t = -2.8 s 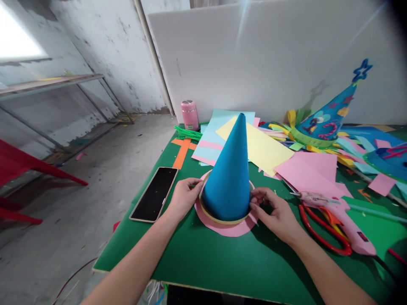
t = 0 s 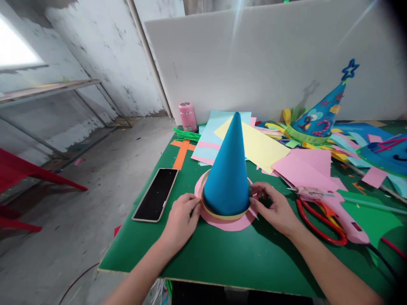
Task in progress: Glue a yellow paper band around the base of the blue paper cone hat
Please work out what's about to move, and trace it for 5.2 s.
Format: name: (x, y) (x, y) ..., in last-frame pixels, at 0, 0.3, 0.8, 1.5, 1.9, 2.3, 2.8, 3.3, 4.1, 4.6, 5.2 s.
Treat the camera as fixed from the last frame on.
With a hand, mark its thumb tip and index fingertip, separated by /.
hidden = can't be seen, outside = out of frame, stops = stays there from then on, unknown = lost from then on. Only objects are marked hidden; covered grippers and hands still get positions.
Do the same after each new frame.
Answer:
blue paper cone hat with pink brim: (229, 176) (235, 174) (250, 175) (250, 175) (249, 173) (250, 169) (243, 171) (238, 168) (222, 171) (225, 171) (230, 160)
yellow paper band: (225, 218) (226, 218) (234, 217) (234, 217) (232, 214) (236, 212) (238, 213) (238, 212) (231, 223) (227, 225) (235, 210)
left hand: (201, 205)/(205, 206) (219, 235)/(219, 220) (227, 273)/(237, 263) (236, 292)/(245, 265) (232, 236)/(228, 216) (225, 231)/(222, 214) (207, 178)/(208, 173) (202, 185)/(202, 180) (205, 177)/(211, 180) (204, 199)/(204, 194) (224, 210)/(224, 207)
right hand: (253, 199)/(250, 189) (260, 190)/(260, 179) unknown

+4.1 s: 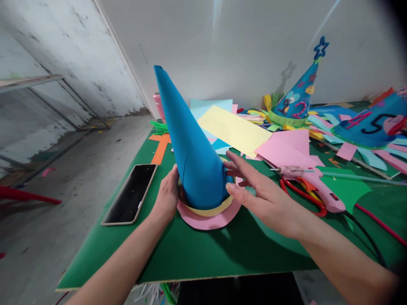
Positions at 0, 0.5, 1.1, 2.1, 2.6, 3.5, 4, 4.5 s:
blue paper cone hat with pink brim: (196, 157) (201, 157) (206, 145) (205, 139) (203, 138) (205, 140) (205, 141) (208, 141)
yellow paper band: (209, 212) (207, 216) (217, 198) (218, 192) (215, 188) (208, 193) (207, 199) (219, 196)
pink hot glue gun: (312, 180) (312, 180) (312, 180) (327, 171) (268, 202) (264, 200) (272, 209) (266, 211)
left hand: (181, 167)/(190, 172) (180, 191)/(181, 186) (204, 201)/(206, 197) (210, 192)/(209, 201) (204, 189)/(205, 198) (200, 221)/(200, 202) (200, 208)/(204, 201) (210, 193)/(209, 200)
right hand: (230, 190)/(229, 151) (247, 193)/(243, 180) (314, 190)/(319, 177) (323, 189)/(324, 184) (275, 219)/(269, 208) (259, 223)/(262, 208) (269, 231)/(272, 217) (266, 237)/(262, 217)

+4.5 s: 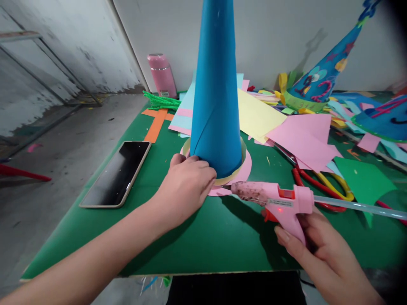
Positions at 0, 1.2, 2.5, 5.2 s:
blue paper cone hat with pink brim: (216, 110) (215, 109) (217, 108) (227, 107)
yellow paper band: (224, 180) (213, 178) (224, 179) (217, 177)
pink hot glue gun: (280, 202) (264, 195) (285, 196) (289, 193)
left hand: (214, 177)/(211, 186) (192, 182)/(195, 180) (212, 178)/(212, 185) (199, 170)/(202, 176)
right hand: (280, 231)/(274, 208) (265, 225)/(262, 198) (281, 226)/(273, 202) (285, 223)/(285, 197)

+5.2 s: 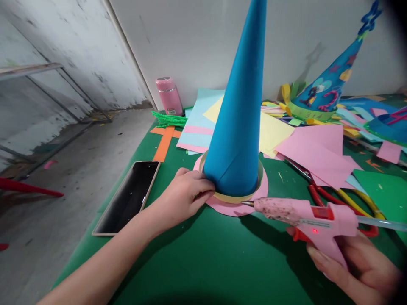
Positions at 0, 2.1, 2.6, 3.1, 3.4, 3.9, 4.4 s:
blue paper cone hat with pink brim: (237, 127) (256, 137) stops
yellow paper band: (231, 199) (239, 208) (242, 207) stops
pink hot glue gun: (315, 222) hidden (301, 246) (272, 246) (264, 242) (258, 244) (262, 246)
left hand: (211, 192)/(215, 198) (224, 201)/(229, 205) (224, 201)/(230, 205) (225, 201)/(231, 208) stops

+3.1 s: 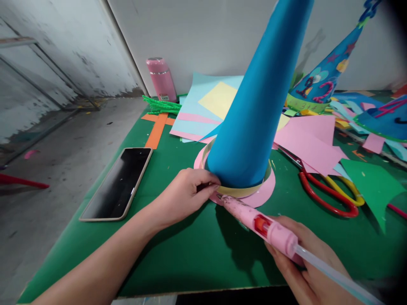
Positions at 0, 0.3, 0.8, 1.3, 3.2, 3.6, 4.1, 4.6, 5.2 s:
pink hot glue gun: (262, 226) (254, 223) (246, 224) (250, 226) (281, 231) (288, 232) (293, 232) (301, 234) (310, 233)
right hand: (278, 248)/(268, 227) (271, 242)/(260, 224) (265, 237)/(256, 231) (267, 241)/(255, 232) (284, 247)/(278, 232) (288, 249)/(284, 229) (291, 249)/(287, 230) (299, 255)/(299, 231) (304, 253)/(301, 234)

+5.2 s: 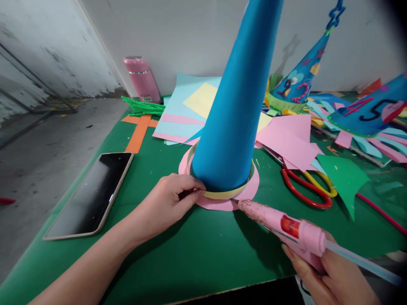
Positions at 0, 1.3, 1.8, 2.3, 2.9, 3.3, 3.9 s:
blue paper cone hat with pink brim: (230, 123) (230, 123) (227, 126) (232, 126) (239, 121) stops
yellow paper band: (220, 195) (220, 195) (217, 197) (217, 197) (202, 195) stops
pink hot glue gun: (290, 230) (306, 218) (332, 173) (326, 171) stops
left hand: (202, 192)/(208, 195) (205, 194)/(208, 189) (221, 248)/(221, 221) (222, 253)/(217, 216) (220, 254)/(214, 220) stops
right hand: (287, 248)/(284, 230) (305, 245)/(300, 220) (336, 197)/(332, 187) (291, 196)/(290, 180) (213, 202)/(209, 194) (211, 201)/(208, 194) (213, 202)/(206, 196)

